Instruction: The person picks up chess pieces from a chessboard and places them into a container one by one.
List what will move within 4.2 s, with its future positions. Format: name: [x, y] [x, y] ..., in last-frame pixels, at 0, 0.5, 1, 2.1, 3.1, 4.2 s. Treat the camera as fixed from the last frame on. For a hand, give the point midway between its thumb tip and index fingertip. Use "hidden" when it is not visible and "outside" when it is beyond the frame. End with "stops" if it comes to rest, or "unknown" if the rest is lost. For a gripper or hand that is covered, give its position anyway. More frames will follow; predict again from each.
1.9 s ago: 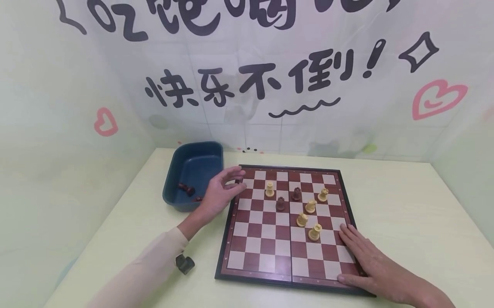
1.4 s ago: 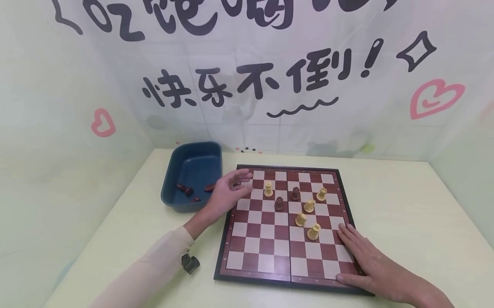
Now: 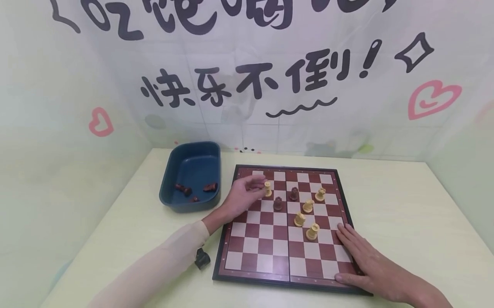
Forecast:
tall cream chess piece: [268, 189] [268, 189] [268, 189] [270, 186] [263, 185] [239, 176]
left hand: [259, 184] [263, 186] [263, 185] [265, 182] [258, 180] [235, 173]

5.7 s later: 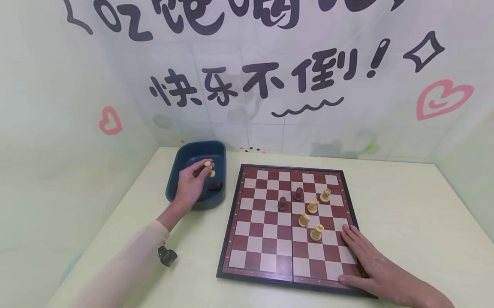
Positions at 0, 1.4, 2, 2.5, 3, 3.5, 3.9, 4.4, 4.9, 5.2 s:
tall cream chess piece: [210, 169] hidden [201, 187] stops
left hand: [205, 164] [216, 164] [234, 169] [244, 174] [257, 184] [270, 194] [275, 199] [277, 201] [277, 202] [273, 200]

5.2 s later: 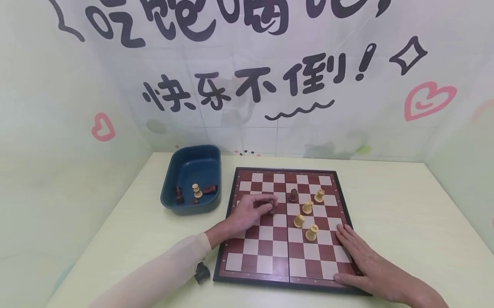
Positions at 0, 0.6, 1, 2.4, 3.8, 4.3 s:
dark brown chess piece: [273, 205] [261, 194] [257, 191] [220, 172] hidden hidden
left hand: [268, 201] [256, 190] [251, 186] [213, 166] [194, 168] [204, 171]

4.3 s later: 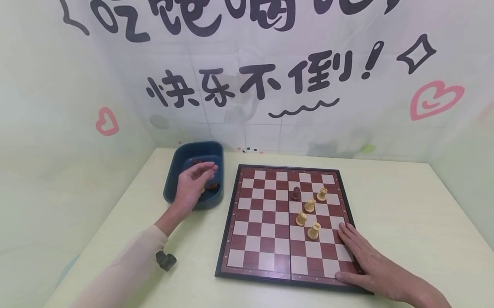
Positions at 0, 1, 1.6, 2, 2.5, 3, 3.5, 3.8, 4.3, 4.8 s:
left hand: [207, 167] [237, 173] [258, 181] [273, 188] [285, 200] [299, 214] stops

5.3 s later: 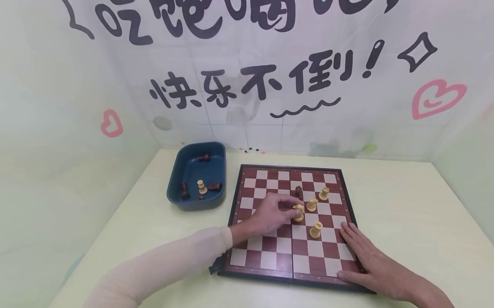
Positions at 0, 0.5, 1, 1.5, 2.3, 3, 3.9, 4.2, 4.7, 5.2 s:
short cream chess piece: [299, 213] [292, 208] [280, 202] [271, 193] [250, 177] [233, 172] [215, 169] [207, 167] [199, 176] [199, 176]
left hand: [295, 210] [288, 206] [277, 198] [266, 189] [246, 176] [231, 170] [212, 167] [204, 166] stops

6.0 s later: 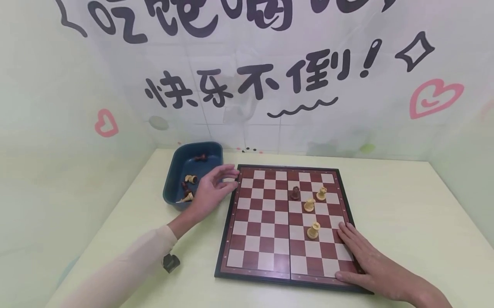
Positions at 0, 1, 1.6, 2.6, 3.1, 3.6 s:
left hand: [229, 175] [263, 192] [285, 211] [309, 228] [312, 229] [310, 226]

